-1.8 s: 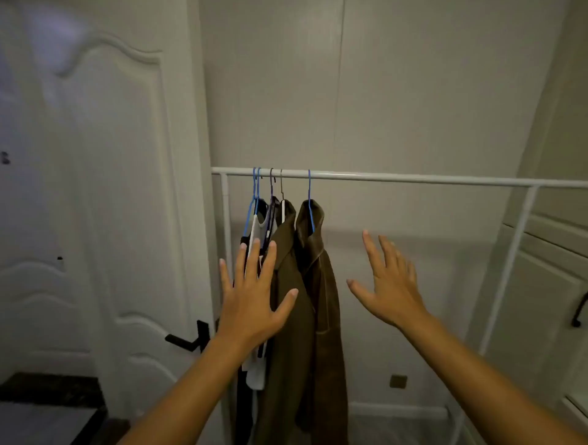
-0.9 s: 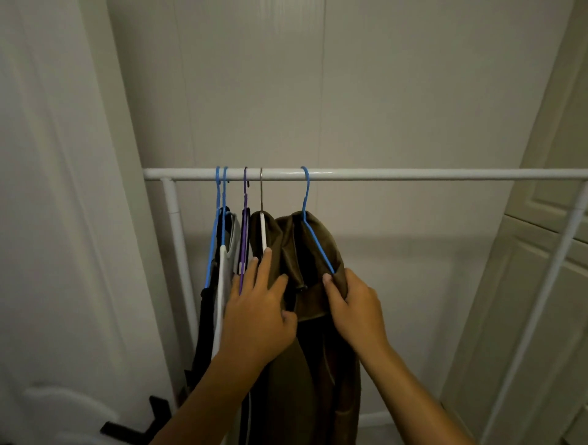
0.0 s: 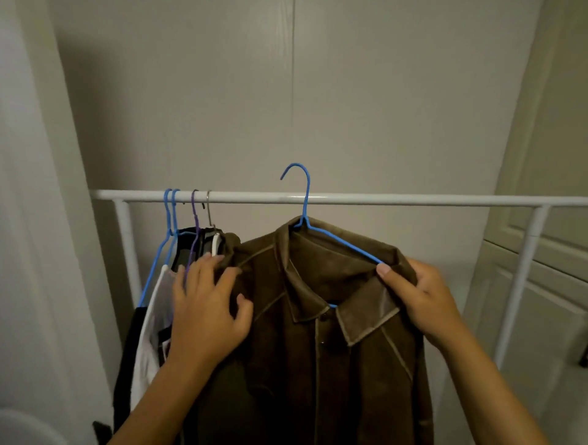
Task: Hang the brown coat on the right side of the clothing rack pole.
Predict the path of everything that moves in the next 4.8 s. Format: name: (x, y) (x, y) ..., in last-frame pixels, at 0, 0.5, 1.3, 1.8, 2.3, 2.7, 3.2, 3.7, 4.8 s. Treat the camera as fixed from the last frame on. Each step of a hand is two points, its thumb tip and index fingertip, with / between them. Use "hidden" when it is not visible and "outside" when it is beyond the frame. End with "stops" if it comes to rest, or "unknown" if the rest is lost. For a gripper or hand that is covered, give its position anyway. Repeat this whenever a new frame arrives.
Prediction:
brown leather coat on blue hanger: (326, 376) (397, 414) (366, 438) (362, 444) outside (367, 439) (361, 444) outside (365, 421)
left hand: (242, 298)/(241, 276) (361, 242)/(355, 270) (373, 238)/(366, 267) (358, 237)/(353, 262) (373, 238)/(365, 258) (398, 238)/(386, 259) (394, 247)/(383, 266) (385, 247)/(377, 265) (347, 276)/(338, 284)
right hand: (378, 266)/(374, 277) (443, 304)/(434, 300) (450, 328)/(461, 350) (389, 296)/(397, 317) (405, 304)/(418, 327) (410, 290)/(423, 307) (407, 307)/(413, 307) (405, 313)/(408, 309) (416, 307)/(419, 316)

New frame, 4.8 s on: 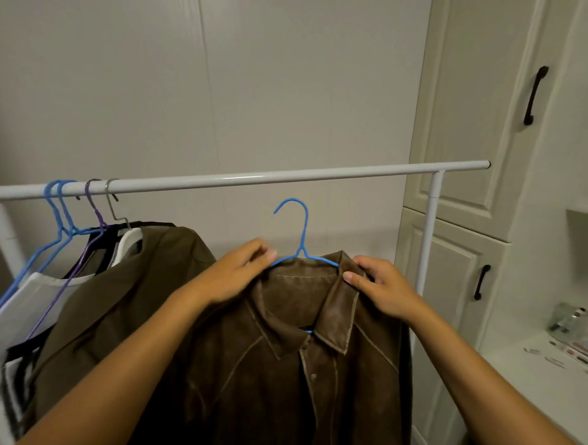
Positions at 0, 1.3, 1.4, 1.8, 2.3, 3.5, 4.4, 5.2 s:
brown leather coat on blue hanger: (303, 385) (356, 354) (360, 349) (394, 336) (425, 318) (427, 335) (421, 327) (404, 325)
left hand: (277, 254)/(271, 263) (315, 228)/(302, 234) (322, 224)/(308, 235) (359, 216)/(344, 223) (383, 202)/(381, 208) (366, 222)/(367, 233) (363, 222)/(368, 228) (344, 227)/(346, 230)
right hand: (344, 273)/(347, 281) (447, 247)/(442, 259) (454, 247)/(449, 260) (491, 240)/(496, 265) (499, 225)/(530, 254) (514, 251)/(504, 255) (503, 254)/(497, 258) (475, 289)/(490, 312)

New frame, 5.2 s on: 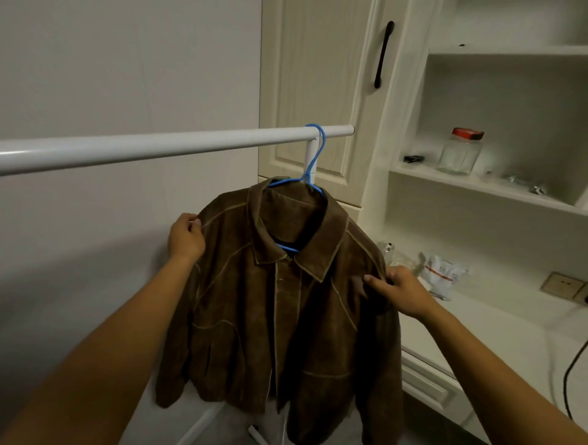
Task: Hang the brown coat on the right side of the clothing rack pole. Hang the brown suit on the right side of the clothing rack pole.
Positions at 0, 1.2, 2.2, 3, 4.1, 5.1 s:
left hand: (197, 220)/(199, 222) outside unknown
right hand: (365, 275)/(376, 293) (243, 376)/(228, 351) unknown

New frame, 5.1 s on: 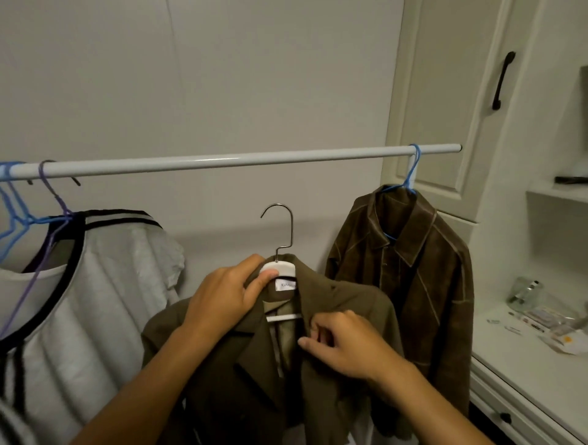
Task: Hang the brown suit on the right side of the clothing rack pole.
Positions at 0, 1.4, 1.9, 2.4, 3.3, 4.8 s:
olive-brown suit jacket on white hanger: (285, 381) (301, 331) (295, 332) (291, 332) (311, 335) (381, 287)
left hand: (272, 270)/(266, 268) (271, 225)/(271, 239) (253, 225)/(248, 238) (240, 224)/(232, 237) (250, 234)/(236, 233) (338, 190)/(340, 186)
right hand: (301, 338)/(315, 344) (333, 222)/(337, 234) (333, 220)/(335, 234) (359, 235)/(361, 245) (387, 239)/(386, 241) (451, 227)/(443, 225)

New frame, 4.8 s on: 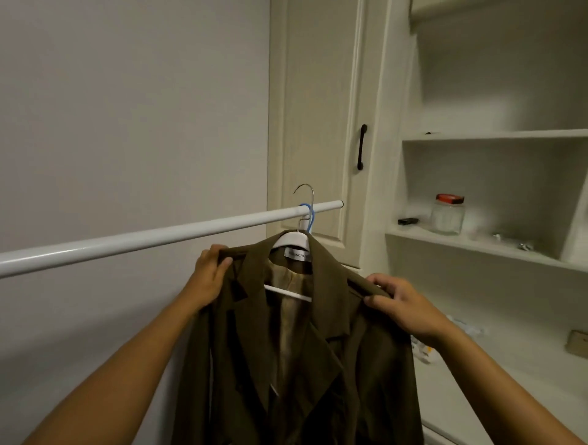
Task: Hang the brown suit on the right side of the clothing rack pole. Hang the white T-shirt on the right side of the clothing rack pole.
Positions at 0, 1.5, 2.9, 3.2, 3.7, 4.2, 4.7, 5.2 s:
olive-brown suit jacket on white hanger: (294, 367) (322, 363) stops
left hand: (229, 259)/(230, 253) (156, 442)/(164, 429) unknown
right hand: (366, 298)/(357, 296) (303, 345)/(291, 325) unknown

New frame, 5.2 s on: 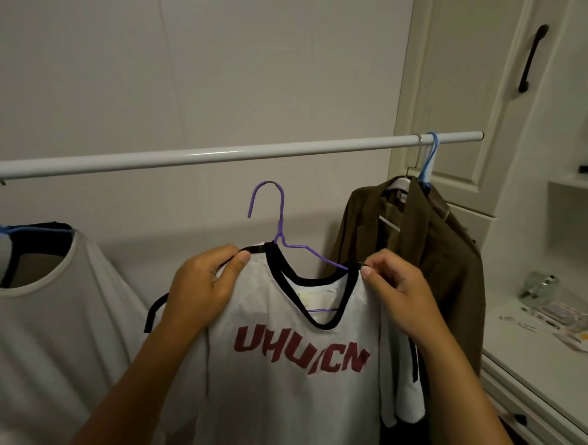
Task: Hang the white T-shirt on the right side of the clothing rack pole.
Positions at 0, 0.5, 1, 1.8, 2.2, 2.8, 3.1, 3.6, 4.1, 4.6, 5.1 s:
white T-shirt with red letters on purple hanger: (294, 372) (296, 376) (297, 382) (297, 379) (297, 374) (297, 363) (301, 347) (325, 316) (372, 287) (378, 275) (388, 284)
left hand: (243, 253)/(247, 264) (229, 268)/(228, 285) (223, 281)/(223, 292) (209, 276)/(207, 292) (196, 275)/(198, 290) (208, 261)/(208, 264) (228, 240)/(233, 247) (262, 209)/(266, 217) (327, 176)/(331, 183) (350, 182)/(353, 188) (356, 200)/(359, 189)
right hand: (364, 268)/(360, 272) (356, 259)/(354, 265) (362, 269)/(358, 272) (370, 262)/(369, 273) (372, 259)/(371, 271) (371, 253)/(372, 264) (378, 241)/(374, 247) (416, 233)/(412, 244) (467, 205)/(481, 229) (445, 205)/(450, 223) (461, 223)/(459, 220)

